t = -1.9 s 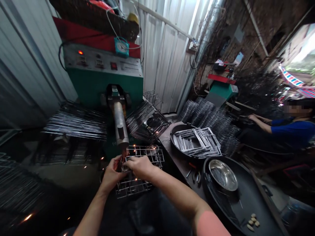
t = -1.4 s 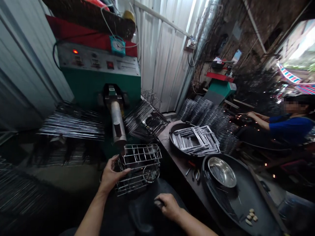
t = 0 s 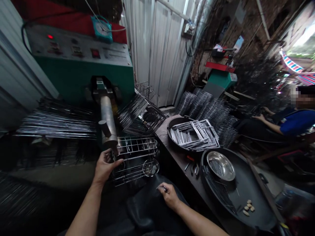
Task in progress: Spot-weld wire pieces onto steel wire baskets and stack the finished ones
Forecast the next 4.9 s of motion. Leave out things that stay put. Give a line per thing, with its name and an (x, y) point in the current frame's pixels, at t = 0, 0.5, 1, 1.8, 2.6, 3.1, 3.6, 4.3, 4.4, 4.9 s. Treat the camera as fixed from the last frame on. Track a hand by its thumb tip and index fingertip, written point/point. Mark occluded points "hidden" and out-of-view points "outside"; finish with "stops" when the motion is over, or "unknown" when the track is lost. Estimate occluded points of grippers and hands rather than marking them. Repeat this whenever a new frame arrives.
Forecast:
rectangular steel wire basket: (134, 160) (133, 162) (131, 170) (131, 170) (131, 170) (124, 181) (120, 187) (121, 182) (122, 179) (121, 174)
bunch of short wire pieces: (163, 189) (162, 189) (166, 187) (190, 192) (162, 188) (139, 185) (122, 191) (121, 189) (122, 188) (121, 181)
left hand: (122, 158)/(112, 150) (122, 159)/(113, 150) (95, 162)/(91, 153) unknown
right hand: (158, 187)/(157, 193) (157, 188)/(156, 193) (159, 188)/(159, 189) (184, 192)/(184, 193) (220, 189)/(222, 187) (146, 189)/(142, 177) (127, 194)/(123, 192) (126, 187)/(123, 186) (126, 185)/(122, 184) (125, 178)/(122, 178)

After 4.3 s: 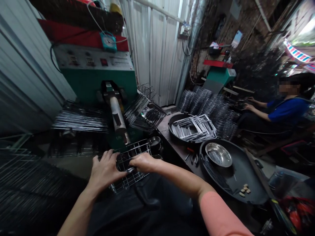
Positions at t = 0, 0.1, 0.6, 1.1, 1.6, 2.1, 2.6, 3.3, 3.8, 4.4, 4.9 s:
rectangular steel wire basket: (129, 165) (131, 163) (129, 160) (129, 160) (128, 154) (126, 151) (128, 152) (130, 154) (131, 160) stops
bunch of short wire pieces: (130, 169) (131, 168) (130, 164) (129, 161) (146, 169) (159, 176) (158, 175) (159, 173) (160, 174) (159, 165) hidden
left hand: (124, 169)/(119, 154) (123, 167)/(120, 153) (122, 162)/(118, 148) (122, 160)/(119, 147) (122, 153)/(118, 143) (121, 145)/(112, 138) unknown
right hand: (134, 168)/(132, 168) (134, 166)/(131, 166) (133, 161)/(130, 162) (132, 158)/(130, 159) (136, 161)/(130, 155) (157, 176)/(154, 174) (157, 176)/(154, 175) (157, 174)/(154, 174) (158, 174)/(155, 173) (155, 163)/(152, 161) (132, 137)/(133, 138)

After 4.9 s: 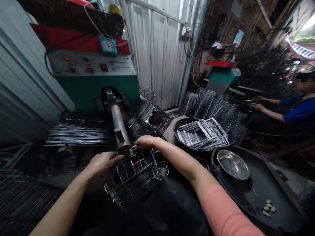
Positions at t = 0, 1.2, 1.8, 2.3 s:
rectangular steel wire basket: (133, 175) outside hidden hidden
small wire welding jig with rings: hidden (130, 195) (131, 201) (136, 201)
right hand: (135, 150)/(137, 150) (129, 173)/(136, 173) (125, 184)/(134, 184) (140, 187)/(147, 187)

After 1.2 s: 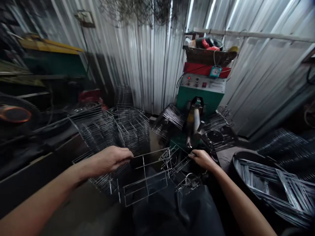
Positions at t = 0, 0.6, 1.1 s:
rectangular steel wire basket: (145, 176) (105, 163) (99, 162)
small wire welding jig with rings: (183, 169) (182, 173) (187, 174)
left hand: (129, 159)/(131, 164) (90, 151)/(92, 153) (98, 167)/(103, 170)
right hand: (189, 156)/(193, 160) (184, 160)/(188, 165) (195, 168)/(196, 174)

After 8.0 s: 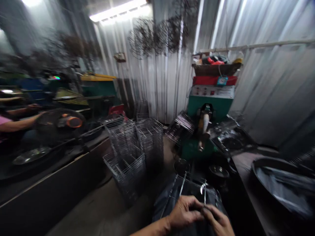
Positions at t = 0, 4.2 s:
left hand: (206, 217)/(203, 211) (183, 191)/(173, 180)
right hand: (200, 206)/(197, 208) (216, 212)/(210, 206)

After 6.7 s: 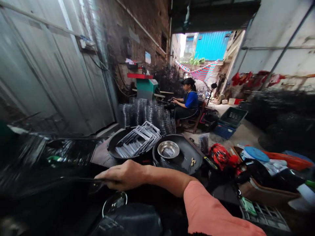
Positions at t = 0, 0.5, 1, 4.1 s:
right hand: (104, 181)/(95, 179) (105, 229)/(94, 231) (104, 228)/(94, 224) outside

